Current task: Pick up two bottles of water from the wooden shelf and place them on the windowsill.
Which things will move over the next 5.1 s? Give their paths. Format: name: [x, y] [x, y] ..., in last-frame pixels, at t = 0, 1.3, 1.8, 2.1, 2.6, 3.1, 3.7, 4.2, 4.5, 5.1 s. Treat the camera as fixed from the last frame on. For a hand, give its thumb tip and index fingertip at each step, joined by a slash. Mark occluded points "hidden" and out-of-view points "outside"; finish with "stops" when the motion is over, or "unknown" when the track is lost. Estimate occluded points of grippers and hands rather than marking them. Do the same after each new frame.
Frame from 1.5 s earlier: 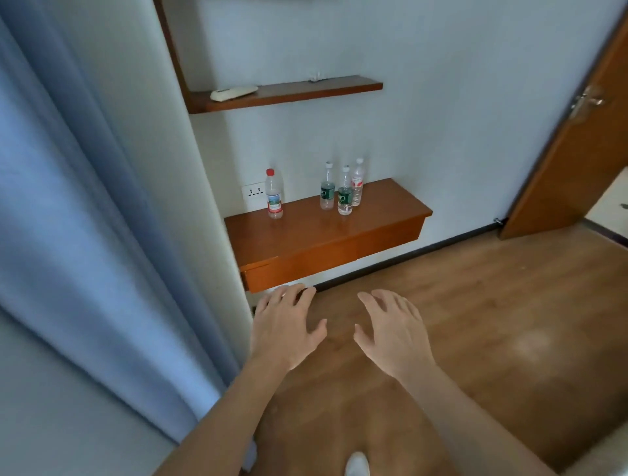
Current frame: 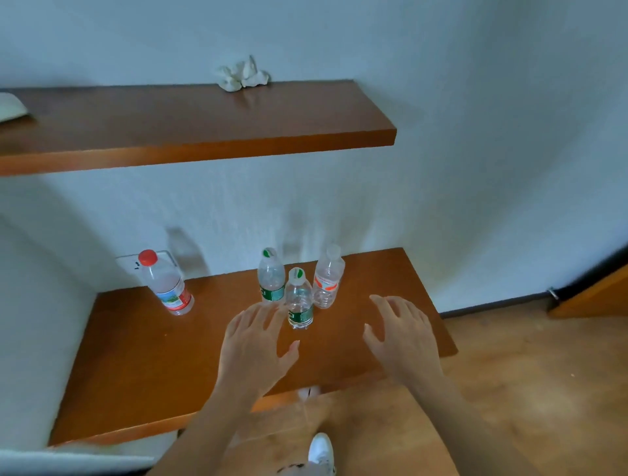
green-label water bottle: [299, 299] [296, 302] [297, 299] [292, 278] [249, 330] outside hidden hidden hidden hidden
white-capped clear water bottle: [328, 278] [327, 274] [340, 270] [341, 253] [299, 270] [248, 469] outside hidden hidden hidden
left hand: [301, 342]/[286, 310] [314, 298]/[278, 297] [321, 291]/[287, 287] [320, 265]/[280, 263] [273, 302]/[226, 306] outside unknown
right hand: [361, 330]/[373, 302] [317, 294]/[322, 265] [326, 279]/[331, 255] [327, 267]/[330, 239] [288, 289]/[274, 256] outside unknown

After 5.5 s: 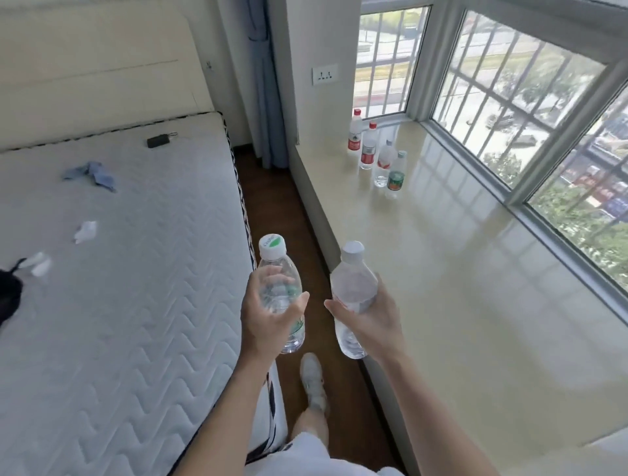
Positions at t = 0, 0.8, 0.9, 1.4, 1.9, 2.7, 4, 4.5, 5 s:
green-label water bottle: [281, 294] [238, 118] [237, 113] [251, 57] [284, 42] [326, 70] [340, 131] stops
white-capped clear water bottle: [352, 298] [286, 132] [284, 126] [284, 75] [312, 59] [346, 91] [352, 148] [348, 148] [345, 149]
left hand: [307, 297]/[286, 276] [258, 131]/[242, 121] [257, 129]/[241, 116] [264, 72]/[253, 61] [296, 58]/[291, 51] [331, 91]/[334, 83] [338, 146]/[344, 140] [337, 147]/[343, 140] [325, 127]/[336, 119]
right hand: [327, 304]/[349, 281] [274, 146]/[287, 132] [273, 139]/[285, 126] [275, 90]/[284, 79] [304, 72]/[315, 63] [338, 94]/[356, 98] [341, 150]/[355, 154] [338, 147]/[350, 157] [346, 151]/[361, 143]

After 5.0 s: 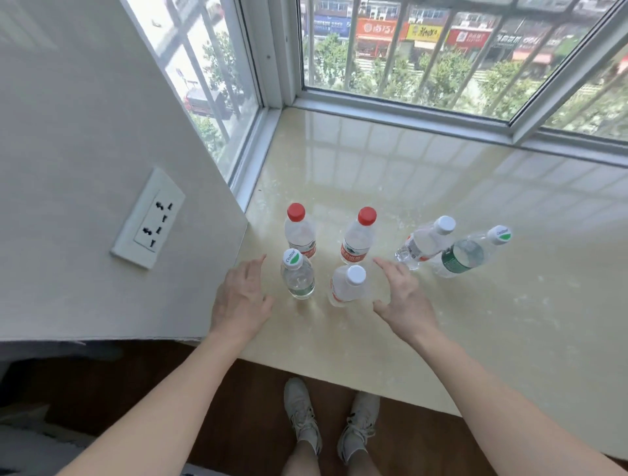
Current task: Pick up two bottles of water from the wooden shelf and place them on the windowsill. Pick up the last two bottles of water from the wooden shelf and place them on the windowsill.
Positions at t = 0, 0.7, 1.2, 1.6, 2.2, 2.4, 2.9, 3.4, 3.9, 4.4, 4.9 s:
left hand: [266, 297]/[260, 255] [313, 117]/[275, 51] [543, 114]/[486, 38] outside unknown
right hand: [377, 304]/[376, 260] [431, 91]/[441, 15] [622, 149]/outside outside unknown

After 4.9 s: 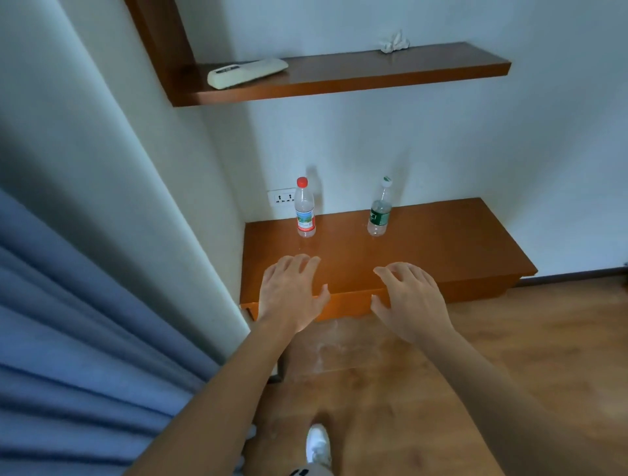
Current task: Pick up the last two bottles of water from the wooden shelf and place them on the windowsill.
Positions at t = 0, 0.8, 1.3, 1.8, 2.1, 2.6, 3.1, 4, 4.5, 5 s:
red-capped water bottle: [304, 208] [304, 208] [304, 208] [304, 208] [308, 198] [312, 176] [262, 217] outside hidden hidden
green-label water bottle: [381, 207] [381, 207] [381, 207] [378, 207] [376, 198] [360, 177] [301, 199] outside outside hidden
left hand: [329, 284]/[318, 256] [323, 224]/[310, 214] [317, 212]/[289, 205] [320, 203]/[298, 201] [321, 191]/[306, 187] [326, 166]/[307, 161] [278, 202]/[258, 203] outside unknown
right hand: [369, 296]/[375, 269] [375, 229]/[378, 215] [369, 218]/[388, 205] [364, 210]/[377, 200] [361, 198]/[376, 189] [343, 174]/[357, 166] [289, 202]/[289, 186] outside unknown

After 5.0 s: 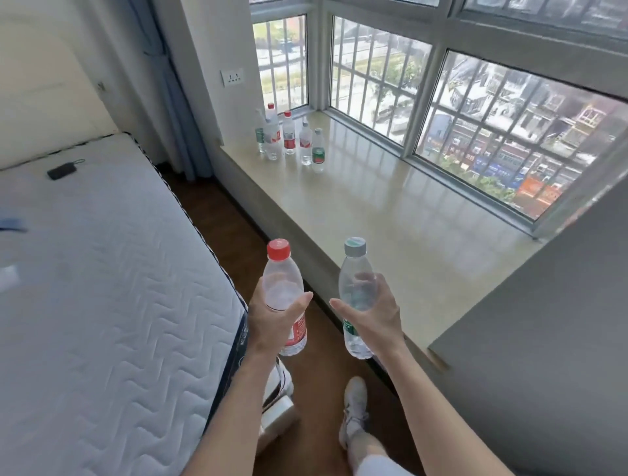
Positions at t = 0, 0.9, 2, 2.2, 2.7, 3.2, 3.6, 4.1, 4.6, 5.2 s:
red-capped water bottle: [285, 297] [242, 149] [175, 81] [195, 76] [249, 81] [277, 114] [288, 133] [288, 145] stops
green-label water bottle: [358, 298] [280, 150] [208, 91] [223, 83] [265, 82] [290, 122] [302, 139] [302, 150] [302, 155] [303, 158]
left hand: [311, 296]/[286, 279] [259, 157]/[239, 149] [191, 91]/[180, 87] [211, 93]/[202, 81] [259, 96]/[258, 93] [281, 133]/[283, 126] [293, 150]/[293, 143] [291, 161]/[292, 158] stops
right hand: [330, 302]/[355, 283] [267, 166]/[279, 159] [200, 101]/[215, 101] [215, 97]/[231, 95] [260, 98]/[275, 99] [282, 139]/[297, 141] [296, 154]/[309, 152] [295, 162]/[308, 168] [295, 169]/[307, 172] [295, 175]/[305, 175]

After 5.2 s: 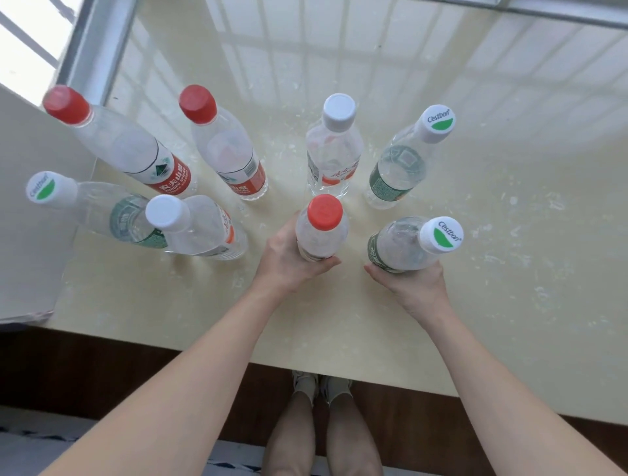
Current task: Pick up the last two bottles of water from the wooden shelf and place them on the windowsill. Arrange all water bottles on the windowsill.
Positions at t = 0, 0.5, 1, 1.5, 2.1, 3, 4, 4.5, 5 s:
green-label water bottle: [110, 211] [110, 211] [110, 211] [110, 211] [118, 216] [112, 219] [115, 223] stops
left hand: [339, 261]/[320, 227] [331, 263]/[313, 225] [263, 326]/[236, 278] [132, 282]/[88, 240] [141, 237]/[109, 187] [124, 237]/[104, 189] [123, 246]/[101, 192] [20, 163]/outside [121, 165]/[115, 103]
right hand: [368, 270]/[388, 248] [375, 271]/[394, 239] [365, 344]/[387, 303] [198, 277]/[228, 209] [176, 258]/[197, 200] [165, 261]/[184, 196] [188, 267]/[198, 206] [191, 173]/[229, 110] [192, 163]/[227, 118]

